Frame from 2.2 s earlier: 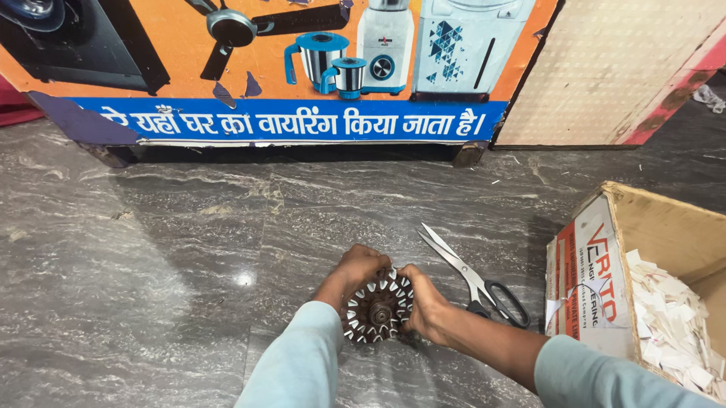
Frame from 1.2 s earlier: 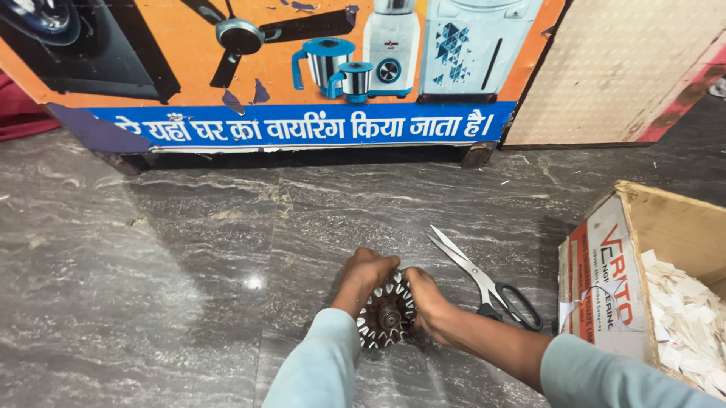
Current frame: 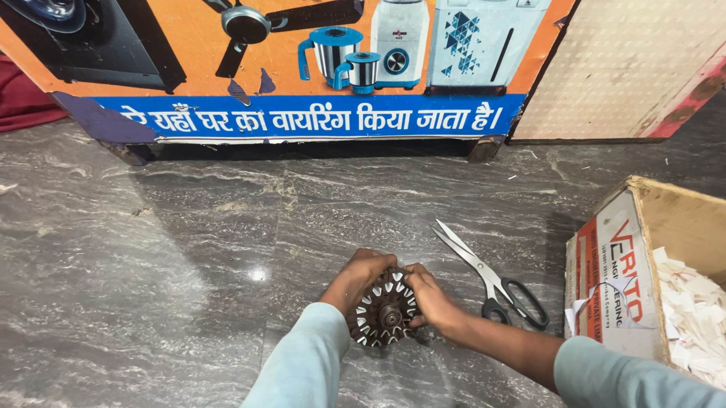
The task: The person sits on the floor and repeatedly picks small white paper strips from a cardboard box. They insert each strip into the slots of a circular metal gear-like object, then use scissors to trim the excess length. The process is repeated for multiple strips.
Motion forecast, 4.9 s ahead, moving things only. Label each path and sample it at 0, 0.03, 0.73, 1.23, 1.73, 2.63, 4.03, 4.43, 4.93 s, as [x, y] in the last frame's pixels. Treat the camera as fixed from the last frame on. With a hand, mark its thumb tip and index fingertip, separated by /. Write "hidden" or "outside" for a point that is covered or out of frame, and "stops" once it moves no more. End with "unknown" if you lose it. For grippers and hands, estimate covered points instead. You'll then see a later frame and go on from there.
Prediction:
round slotted metal stator: [386, 308] [386, 309] [383, 312] [398, 311] [434, 303] [435, 302] [423, 295] stops
left hand: [395, 259]/[395, 268] [394, 259]/[394, 267] [386, 262]/[384, 274] [397, 248]/[391, 259] [435, 261]/[420, 255] [410, 251]/[406, 259] [605, 269]/[630, 258] [570, 321]/[581, 293] [598, 302]/[581, 294]
right hand: [412, 277]/[400, 278] [411, 277]/[400, 278] [398, 277]/[393, 281] [409, 275]/[417, 274] [437, 268]/[437, 265] [430, 267]/[434, 269] [648, 305]/[636, 284] [599, 309]/[621, 282] [612, 278]/[606, 280]

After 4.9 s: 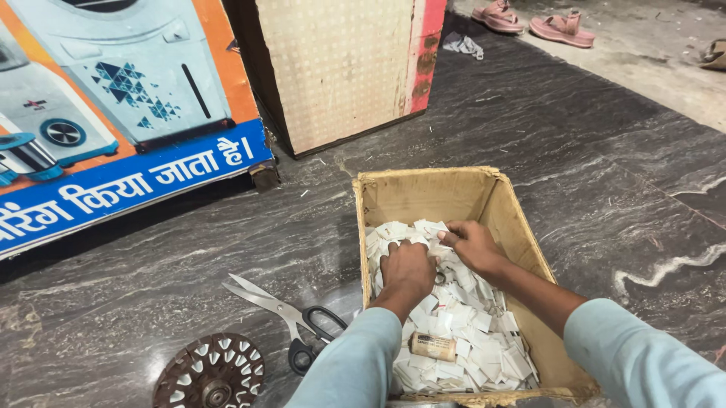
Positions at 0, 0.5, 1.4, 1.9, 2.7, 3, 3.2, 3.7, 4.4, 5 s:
small white paper strip: hidden [435, 207] [436, 214] [441, 220] [438, 221] [413, 213] [391, 194] [271, 233] [278, 258] [280, 236]
left hand: [437, 261]/[425, 258] [433, 229]/[424, 224] [424, 221]/[417, 204] [436, 220]/[433, 224] [436, 222]/[433, 227] [406, 213]/[404, 217] [382, 194]/[380, 198] [256, 235]/[264, 231] [268, 250]/[278, 262] [269, 242]/[269, 236]
right hand: [439, 235]/[438, 237] [435, 210]/[430, 212] [444, 220]/[444, 200] [445, 226]/[448, 211] [443, 219]/[440, 221] [423, 209]/[422, 213] [400, 190]/[400, 196] [270, 233]/[271, 240] [285, 259]/[283, 255] [287, 242]/[293, 221]

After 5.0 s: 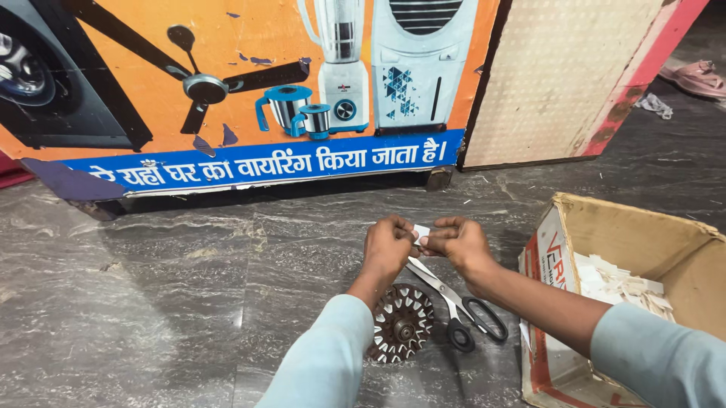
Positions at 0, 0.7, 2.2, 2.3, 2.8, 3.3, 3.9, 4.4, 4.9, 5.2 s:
small white paper strip: [421, 233] [421, 230] [411, 262] [411, 262] [401, 267] [400, 281] [400, 293] stops
left hand: [412, 235]/[412, 230] [409, 227]/[415, 221] [403, 260]/[408, 260] [403, 263]/[400, 270] [399, 266]/[404, 265] [390, 278]/[399, 276] [389, 294]/[393, 282] [395, 295]/[392, 290] stops
right hand: [426, 241]/[434, 225] [428, 228]/[425, 222] [416, 260]/[415, 259] [416, 262]/[415, 261] [407, 266]/[404, 266] [407, 282]/[406, 280] [408, 294]/[407, 294] [406, 295]/[410, 293] [412, 293]/[410, 296] [414, 294]/[413, 293]

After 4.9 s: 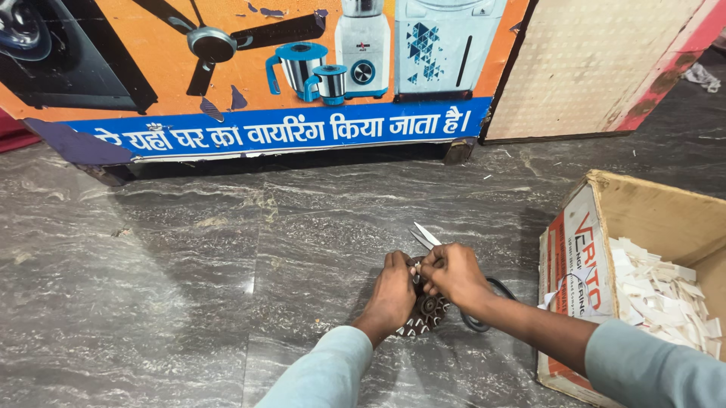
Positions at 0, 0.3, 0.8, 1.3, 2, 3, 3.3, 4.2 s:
small white paper strip: [414, 270] [414, 270] hidden hidden [457, 327] [449, 263] [447, 246] [410, 222]
left hand: [409, 269]/[405, 265] [411, 270]/[407, 265] [419, 268]/[418, 255] [411, 278]/[413, 261] [416, 281]/[409, 261] [418, 266]/[409, 268] [414, 244]/[412, 241] [404, 224]/[401, 221]
right hand: [424, 268]/[422, 271] [426, 270]/[425, 268] [436, 259]/[437, 259] [427, 273]/[427, 258] [442, 276]/[433, 267] [469, 308]/[466, 308] [452, 244]/[448, 240] [421, 221]/[417, 212]

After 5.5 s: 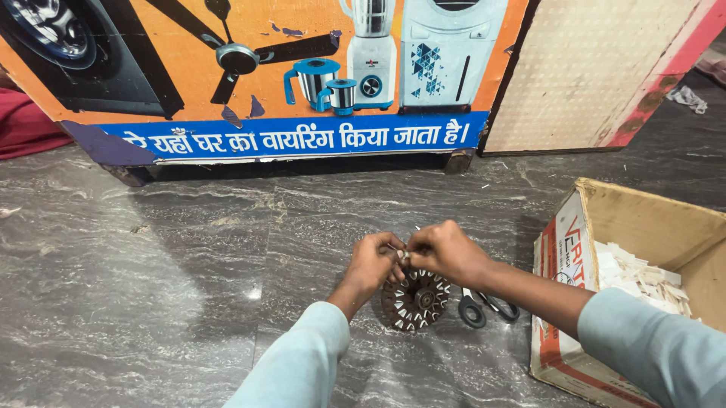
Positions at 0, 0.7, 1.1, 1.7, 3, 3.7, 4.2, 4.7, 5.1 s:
small white paper strip: [403, 256] [413, 265] [414, 269] hidden [424, 260] [418, 262] [415, 265] hidden hidden
left hand: [396, 254]/[404, 250] [406, 273]/[399, 264] [405, 281]/[398, 262] [411, 286]/[409, 267] [432, 274]/[412, 263] [418, 271]/[407, 265] stops
right hand: [413, 258]/[410, 251] [425, 267]/[421, 263] [421, 270]/[421, 266] [428, 263]/[430, 266] [427, 265]/[423, 256] [423, 263]/[416, 257] [437, 253]/[434, 251] [481, 320]/[479, 286] [470, 328]/[480, 290]

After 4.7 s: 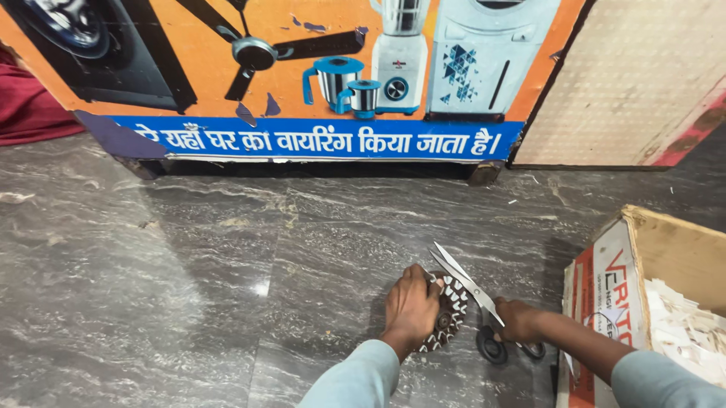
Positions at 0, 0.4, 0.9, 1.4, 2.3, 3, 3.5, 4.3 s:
round slotted metal stator: [436, 312] [432, 311] [431, 307] [389, 319] [380, 316] [383, 317] [385, 317] [406, 321]
black-handled scissors: [484, 300] [480, 303] [489, 285] [465, 307] [451, 313] [455, 312] [449, 310] [488, 313]
left hand: [439, 281]/[421, 279] [434, 282]/[418, 277] [426, 273]/[417, 268] [414, 293]/[400, 285] [413, 300]/[393, 274] [418, 304]/[394, 291] [416, 304]/[400, 286] [407, 273]/[411, 282]
right hand: [494, 341]/[494, 303] [482, 349]/[495, 308] [468, 285]/[494, 300] [452, 295]/[469, 332] [427, 306]/[457, 327] [441, 315]/[460, 325] [448, 333]/[450, 329] [422, 284]/[418, 277]

